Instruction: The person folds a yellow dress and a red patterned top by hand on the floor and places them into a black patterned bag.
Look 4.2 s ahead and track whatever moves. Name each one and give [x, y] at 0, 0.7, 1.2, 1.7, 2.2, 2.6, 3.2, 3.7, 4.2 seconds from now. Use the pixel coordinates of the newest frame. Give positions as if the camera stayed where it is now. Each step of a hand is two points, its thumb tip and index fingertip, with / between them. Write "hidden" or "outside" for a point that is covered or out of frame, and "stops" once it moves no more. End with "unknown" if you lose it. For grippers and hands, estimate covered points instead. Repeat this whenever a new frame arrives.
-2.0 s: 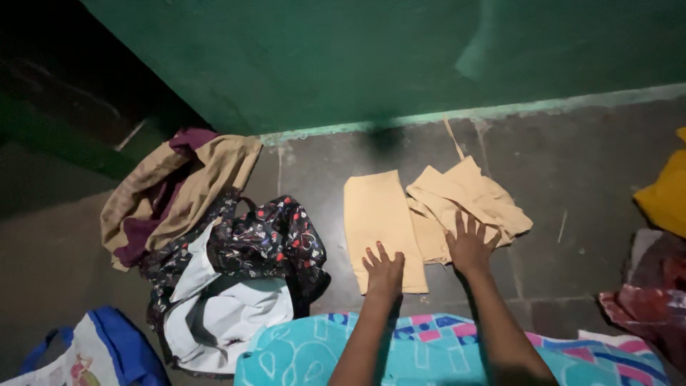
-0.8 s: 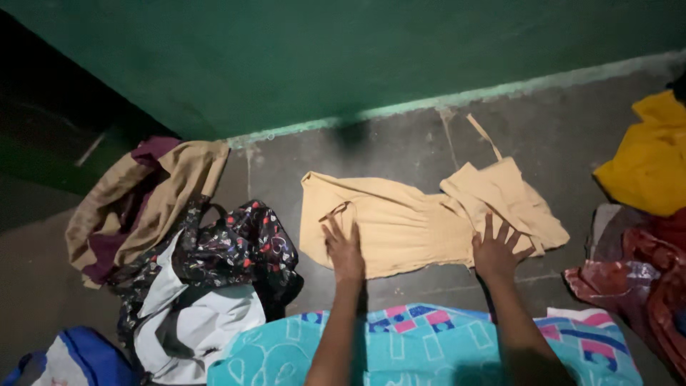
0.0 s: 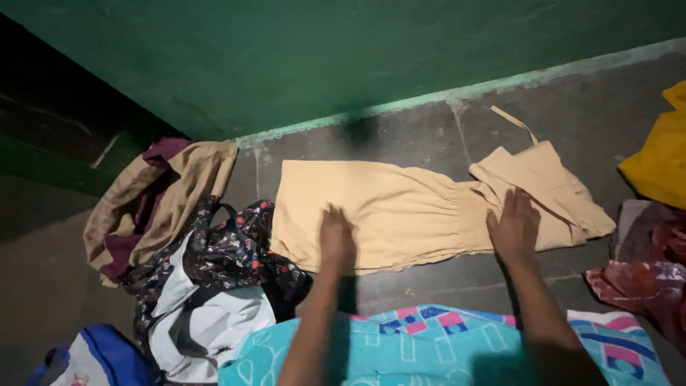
pale yellow dress: [434, 214] [443, 214] [414, 213] [412, 206] [413, 209] [414, 212] [501, 208] [419, 203] [407, 208]
left hand: [358, 220]/[338, 204] [378, 251]/[348, 211] [378, 250]/[347, 210] [379, 250]/[349, 210] [379, 250]/[349, 210] [378, 250]/[348, 209] [381, 255]/[363, 222] [379, 261]/[365, 228] [378, 261]/[363, 231]
right hand: [489, 211]/[510, 188] [595, 210]/[570, 194] [438, 258]/[439, 232] [426, 230]/[421, 198] [413, 248]/[413, 228] [515, 229]/[554, 235] [596, 201]/[654, 197] [388, 242]/[379, 218] [458, 221]/[487, 206]

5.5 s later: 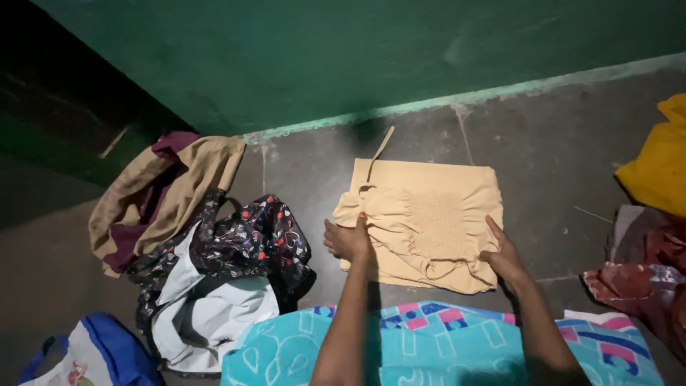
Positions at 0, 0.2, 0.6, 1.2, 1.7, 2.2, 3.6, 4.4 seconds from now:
pale yellow dress: [426, 223] [424, 223] [425, 222] [409, 192] [408, 213] [430, 232] [448, 235] [456, 252]
left hand: [363, 215]/[328, 218] [360, 214]/[339, 215] [414, 228]/[407, 207] [433, 242]/[427, 229] [422, 239]/[414, 233] [412, 235]/[408, 236] [407, 227]/[389, 212] [439, 262]/[441, 217]
right hand: [480, 257]/[486, 216] [478, 258]/[486, 217] [481, 257]/[490, 215] [399, 228]/[392, 195] [370, 241]/[372, 210] [409, 258]/[394, 236] [437, 283]/[422, 264] [470, 243]/[458, 220]

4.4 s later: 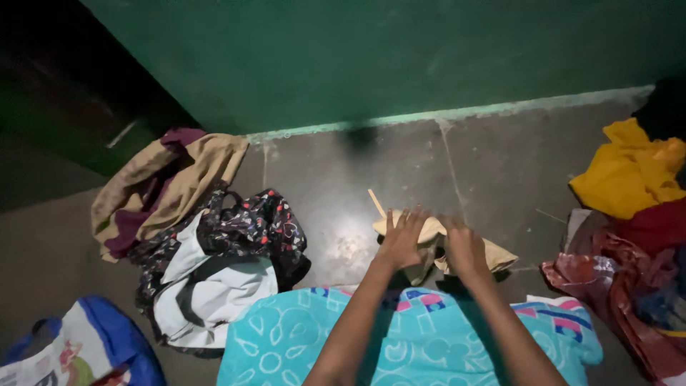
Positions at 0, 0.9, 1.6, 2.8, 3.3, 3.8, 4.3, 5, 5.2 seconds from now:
pale yellow dress: [437, 241] [412, 253] [400, 244] [410, 246] [405, 239] [425, 276] [406, 252] [303, 249] [251, 271]
left hand: [422, 251]/[426, 212] [389, 258]/[383, 240] [383, 259]/[378, 228] [388, 245]/[389, 227] [374, 266]/[385, 244] [400, 251]/[397, 233] [374, 238]/[372, 222] [286, 254]/[253, 226] [221, 261]/[222, 256]
right hand: [450, 233]/[440, 213] [428, 252]/[409, 234] [415, 239]/[410, 222] [424, 264]/[445, 214] [431, 280]/[430, 235] [459, 264]/[456, 241] [436, 264]/[436, 239] [305, 256]/[312, 238] [263, 272]/[264, 260]

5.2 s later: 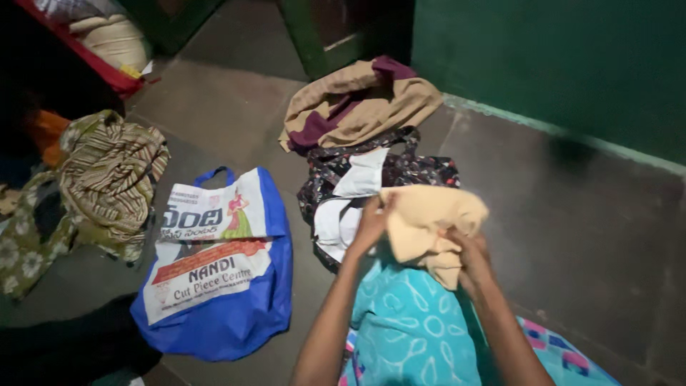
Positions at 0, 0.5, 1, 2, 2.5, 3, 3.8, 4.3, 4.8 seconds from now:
pale yellow dress: [431, 225] [453, 184] [422, 211] [437, 224] [394, 219] [399, 217] [405, 216] stops
black patterned bag: [364, 198] [389, 190] [431, 194] [422, 189] [425, 198] [421, 202] [415, 208] [427, 213] [427, 213]
left hand: [396, 198]/[393, 193] [355, 226]/[352, 194] [394, 222]/[367, 168] [354, 164]/[353, 148] [365, 203]/[378, 177] [369, 208]/[376, 188] [380, 211]/[382, 200] [563, 318]/[582, 296] outside
right hand: [444, 233]/[444, 222] [467, 175]/[473, 161] [420, 223]/[413, 206] [450, 227]/[448, 225] [402, 214]/[386, 203] [391, 246]/[377, 239] [424, 241]/[414, 209] [578, 347]/[587, 319] outside

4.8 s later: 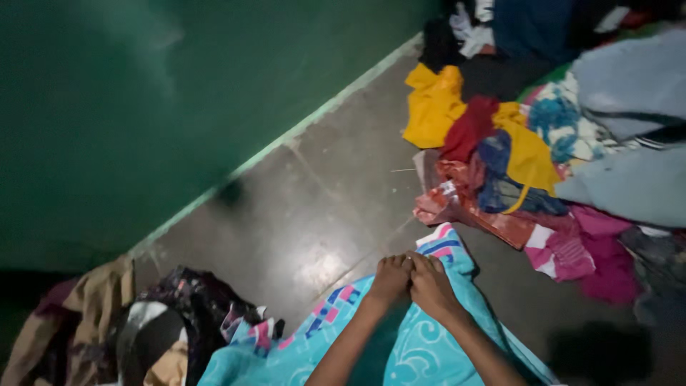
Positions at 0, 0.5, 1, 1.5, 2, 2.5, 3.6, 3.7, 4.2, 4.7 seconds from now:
red patterned top: hidden [451, 191] [465, 189] [494, 138] [369, 195] [269, 279] [318, 213] [330, 209] [267, 169] [321, 237]
left hand: [409, 284]/[411, 258] [436, 228]/[434, 216] [454, 208]/[446, 179] [492, 150]/[457, 112] [317, 172]/[313, 179] [257, 230]/[259, 216] [204, 279]/[197, 265] [223, 268]/[223, 261] [288, 201]/[314, 172] [313, 275]/[313, 282]
right hand: [415, 282]/[407, 262] [452, 217]/[460, 206] [479, 191]/[476, 188] [524, 117]/[525, 113] [413, 137]/[408, 137] [277, 223]/[279, 223] [424, 102]/[419, 114] [424, 100]/[416, 107] [178, 229]/[167, 206] [328, 267]/[328, 264]

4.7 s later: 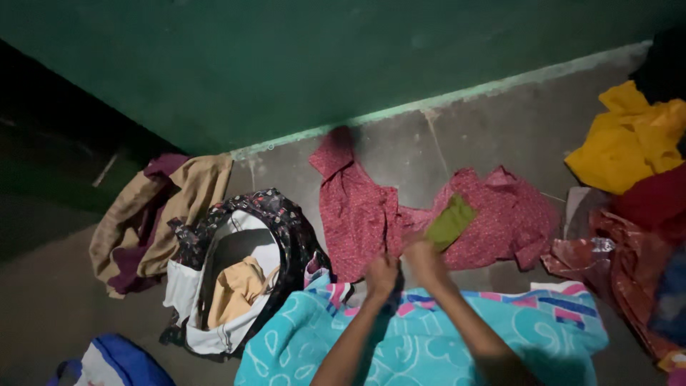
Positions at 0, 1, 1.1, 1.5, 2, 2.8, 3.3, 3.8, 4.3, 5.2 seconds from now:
red patterned top: [418, 220] [417, 225] [417, 227] [423, 160] [403, 216] [417, 230] [412, 230] [413, 236] [417, 239] [413, 248]
left hand: [394, 253]/[389, 258] [368, 249]/[371, 236] [362, 249]/[365, 236] [353, 243]/[353, 234] [363, 264]/[355, 250] [384, 268]/[381, 255] [389, 271]/[385, 260] [386, 260]/[384, 248] [393, 261]/[390, 257] [388, 276]/[393, 258]
right hand: [412, 252]/[412, 249] [443, 199]/[449, 191] [445, 178]/[450, 164] [508, 179]/[513, 159] [509, 220]/[511, 195] [475, 222]/[472, 209] [409, 273]/[399, 259] [420, 259]/[412, 245] [419, 266]/[421, 257] [415, 265]/[418, 258]

